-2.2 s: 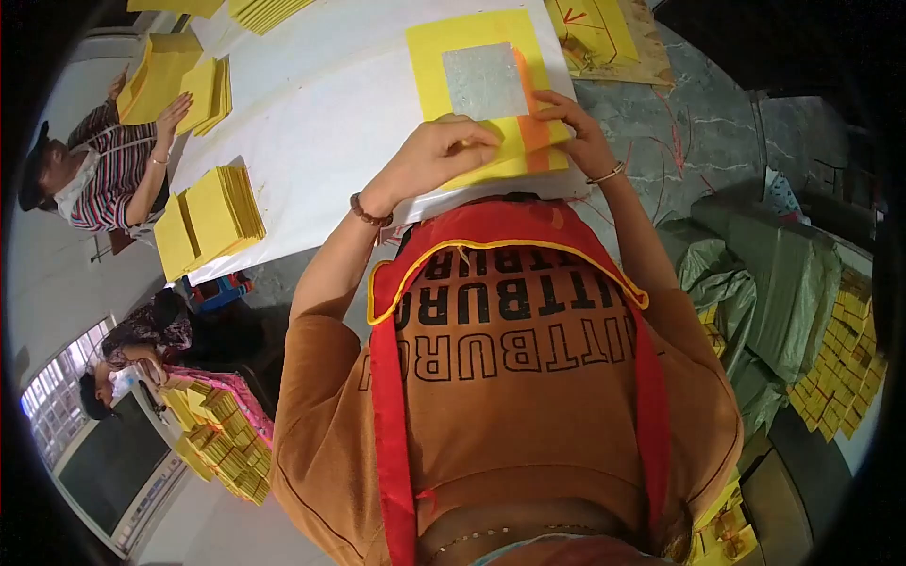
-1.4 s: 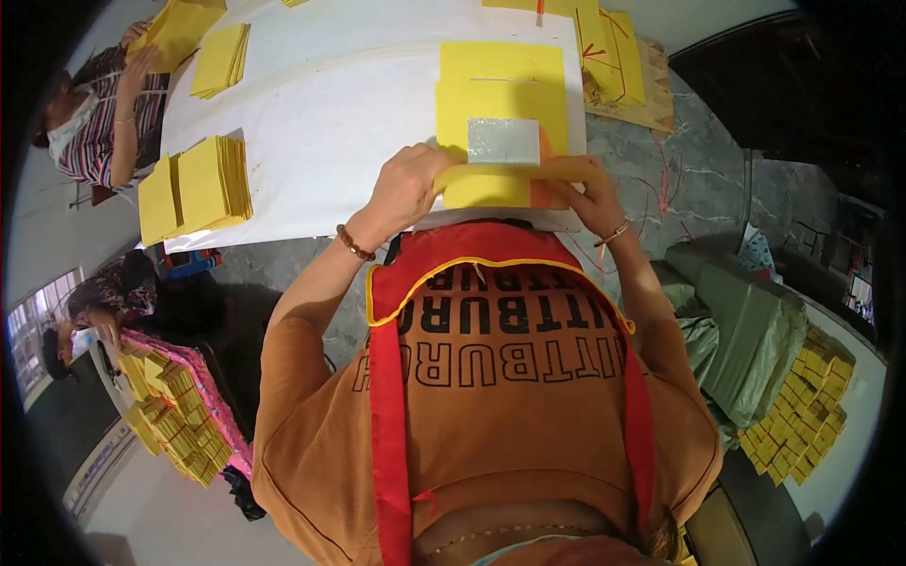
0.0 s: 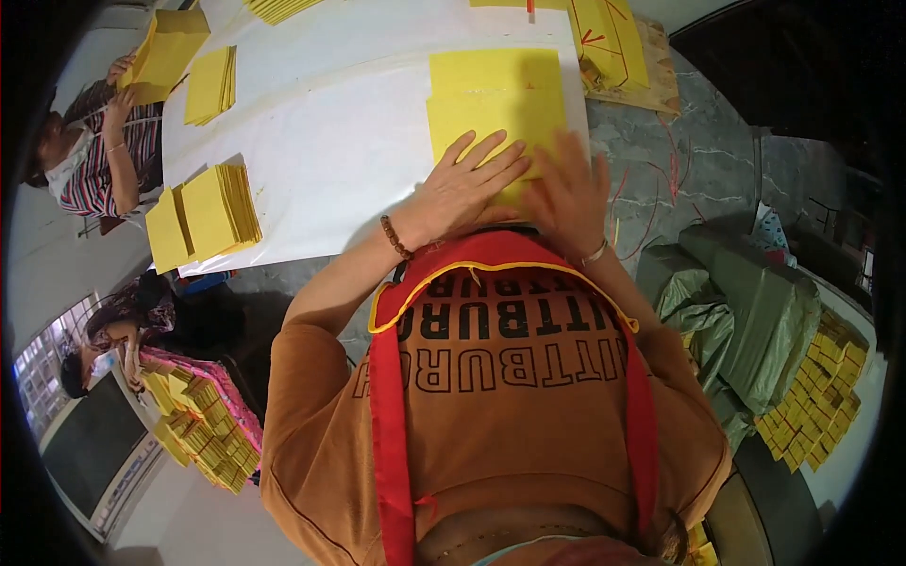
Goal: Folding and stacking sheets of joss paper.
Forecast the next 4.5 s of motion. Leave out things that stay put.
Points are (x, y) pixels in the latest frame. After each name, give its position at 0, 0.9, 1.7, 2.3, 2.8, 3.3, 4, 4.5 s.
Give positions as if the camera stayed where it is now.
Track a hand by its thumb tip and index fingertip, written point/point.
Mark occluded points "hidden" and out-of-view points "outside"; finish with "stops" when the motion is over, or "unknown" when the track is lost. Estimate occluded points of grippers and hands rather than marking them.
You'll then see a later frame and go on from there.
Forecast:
yellow joss paper sheets: (495, 137) (476, 106) (362, 118) (354, 121) stops
yellow joss paper sheets: hidden (501, 156) (501, 156) (501, 156) (510, 144) (506, 141) (505, 138) (499, 160)
left hand: (508, 211)/(526, 161) (456, 136)/(480, 90) (382, 145)/(383, 120) (506, 214)/(513, 193) (495, 183)/(489, 183) (494, 178)/(492, 179) (455, 192)/(479, 160) (454, 193)/(461, 182)
right hand: (534, 180)/(555, 143) (608, 150)/(600, 120) (572, 158)/(568, 140) (558, 156)/(555, 138) (568, 153)/(561, 137) (576, 150)/(561, 138) (544, 176)/(545, 160) (549, 199)/(547, 181)

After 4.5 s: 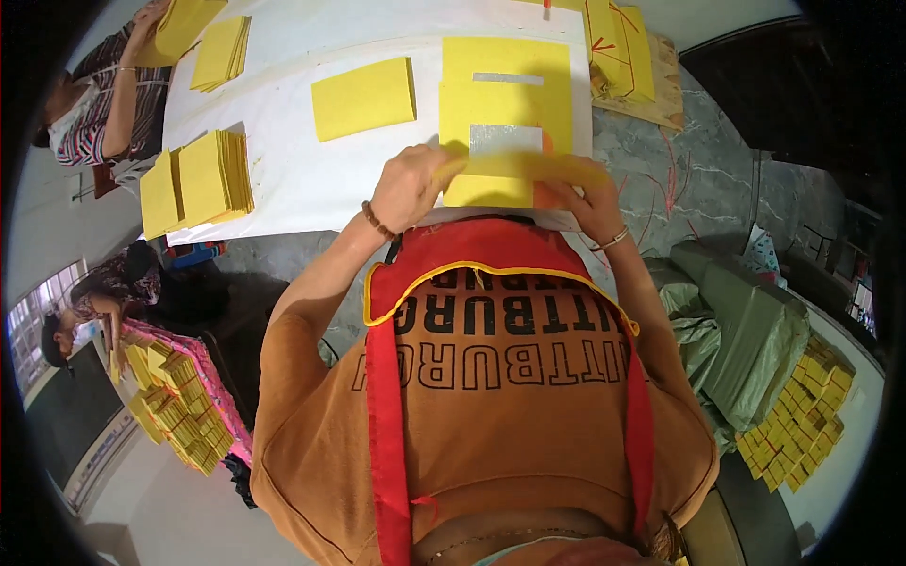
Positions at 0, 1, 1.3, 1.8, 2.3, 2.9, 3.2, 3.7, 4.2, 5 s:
yellow joss paper sheets: (505, 139) (504, 125) (504, 127) (508, 126) (438, 76) (368, 101) (368, 97) (351, 97) stops
left hand: (455, 173)/(463, 163) (498, 165)/(505, 118) (512, 202)/(543, 160) (517, 175)/(530, 131) (430, 106)/(446, 66) (367, 128)/(393, 92) (374, 133)/(395, 90) (450, 108)/(429, 85) (490, 201)/(498, 156) (489, 148)/(485, 149)
right hand: (549, 189)/(548, 172) (547, 143)/(555, 123) (547, 145)/(555, 128) (536, 168)/(547, 131) (607, 141)/(602, 114) (592, 150)/(592, 130) (593, 152)/(598, 130) (580, 138)/(586, 109) (566, 147)/(562, 134) (568, 150)/(563, 133)

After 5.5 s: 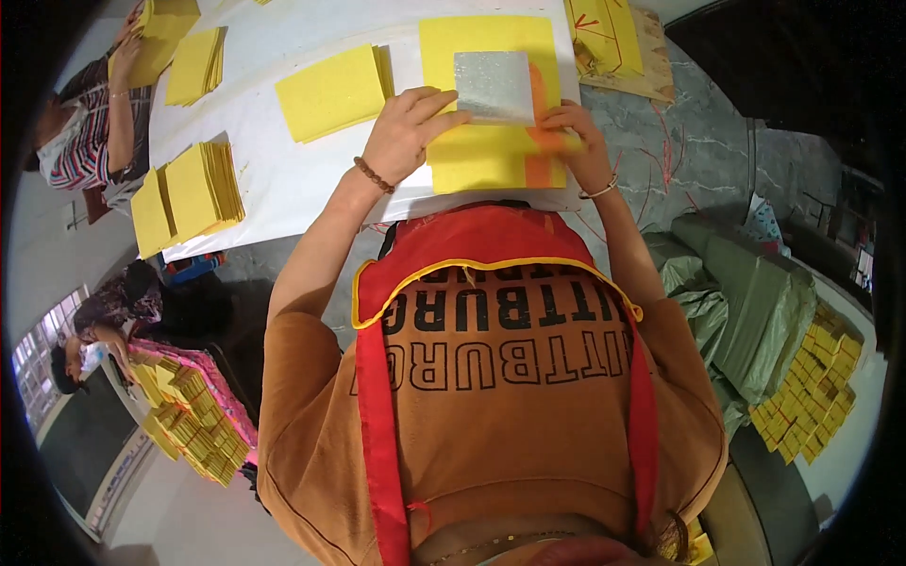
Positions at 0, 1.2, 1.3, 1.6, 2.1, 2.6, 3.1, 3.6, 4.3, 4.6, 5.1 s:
yellow joss paper sheets: (494, 96) (491, 100) (491, 100) (490, 105) (489, 107) (400, 79) (339, 94) stops
left hand: (430, 132)/(467, 114) (458, 117)/(452, 71) (465, 116)/(471, 72) (509, 168)/(526, 121) (505, 157)/(518, 112) (393, 100)/(416, 59) (348, 111)/(359, 79) (355, 125)/(360, 80) (502, 179)/(502, 161) (496, 157)/(492, 155) (491, 153)/(496, 154)
right hand: (545, 138)/(543, 120) (537, 116)/(551, 87) (536, 116)/(550, 87) (535, 115)/(553, 86) (526, 171)/(532, 129) (600, 121)/(590, 101) (589, 128)/(575, 114) (546, 146)/(543, 129) (559, 127)/(540, 130) (562, 124)/(540, 124) (558, 125)/(543, 115)

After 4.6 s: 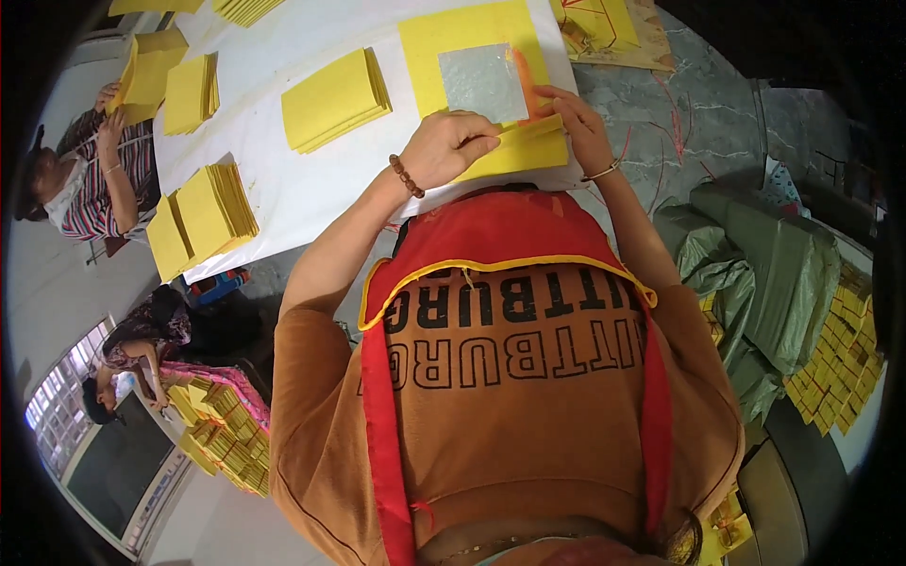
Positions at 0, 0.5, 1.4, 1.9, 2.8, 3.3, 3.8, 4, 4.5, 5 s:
yellow joss paper sheets: (481, 82) (479, 83) (483, 77) (481, 95) (472, 80) (471, 80) (471, 83) (472, 82) (366, 52) (337, 97)
left hand: (494, 142)/(491, 141) (489, 139)/(494, 139) (438, 144)/(462, 113) (438, 142)/(446, 125) (436, 95)/(432, 101) (478, 94)/(475, 64) (488, 111)/(483, 76) (492, 120)/(491, 78) (355, 85)/(359, 46) (342, 123)/(344, 88)
right hand: (558, 101)/(537, 105) (555, 102)/(538, 95) (545, 117)/(539, 98) (544, 134)/(532, 125) (524, 82)/(525, 60) (525, 81)/(526, 61) (515, 151)/(513, 108) (519, 144)/(514, 104) (596, 77)/(579, 64) (568, 92)/(559, 77)

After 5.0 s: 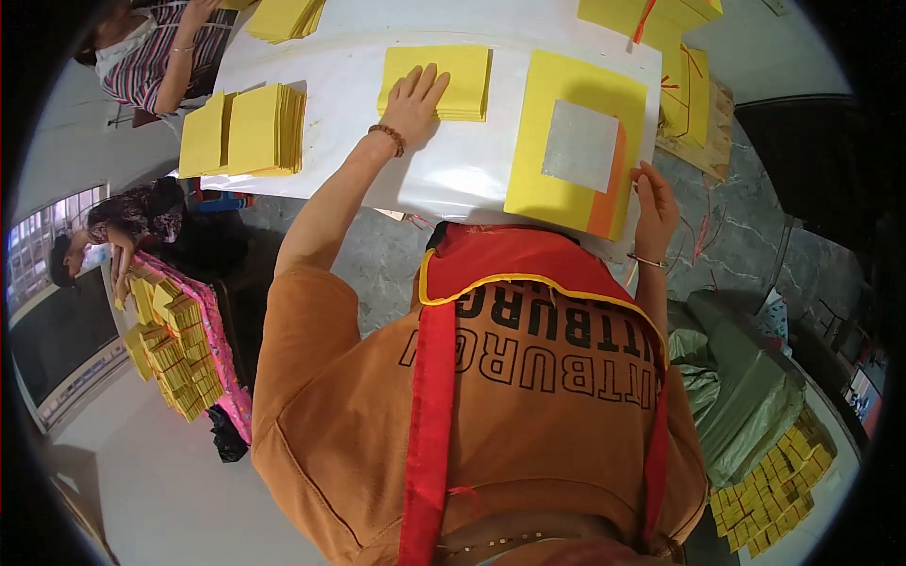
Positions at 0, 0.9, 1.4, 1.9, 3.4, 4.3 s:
left hand: (427, 107)/(445, 76) (554, 209)/(587, 177) (571, 198)/(565, 195) (565, 190)/(563, 191) (535, 131)/(521, 135) (590, 175)/(609, 143)
right hand: (643, 179)/(641, 162) (613, 179)/(618, 164) (621, 175)/(615, 170) (623, 173)/(616, 168) (619, 167)/(625, 149) (615, 160)/(622, 142)

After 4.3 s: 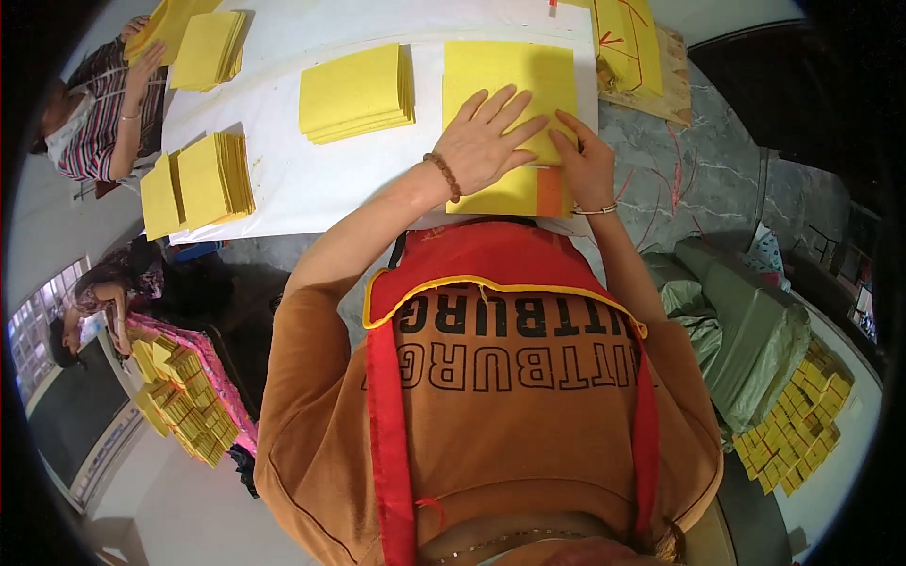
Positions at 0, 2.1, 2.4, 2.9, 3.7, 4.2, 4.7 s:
yellow joss paper sheets: (507, 123) (341, 87) (355, 91) stops
left hand: (529, 153)/(543, 117) (351, 98)/(364, 71) (370, 123)/(382, 81) (369, 123)/(377, 76) (494, 206)/(504, 159) (491, 204)/(506, 180) (491, 202)/(504, 183)
right hand: (554, 131)/(560, 110) (564, 151)/(561, 135) (565, 152)/(560, 138) (561, 147)/(557, 138) (557, 145)/(553, 136) (575, 134)/(557, 132) (576, 132)/(558, 131)

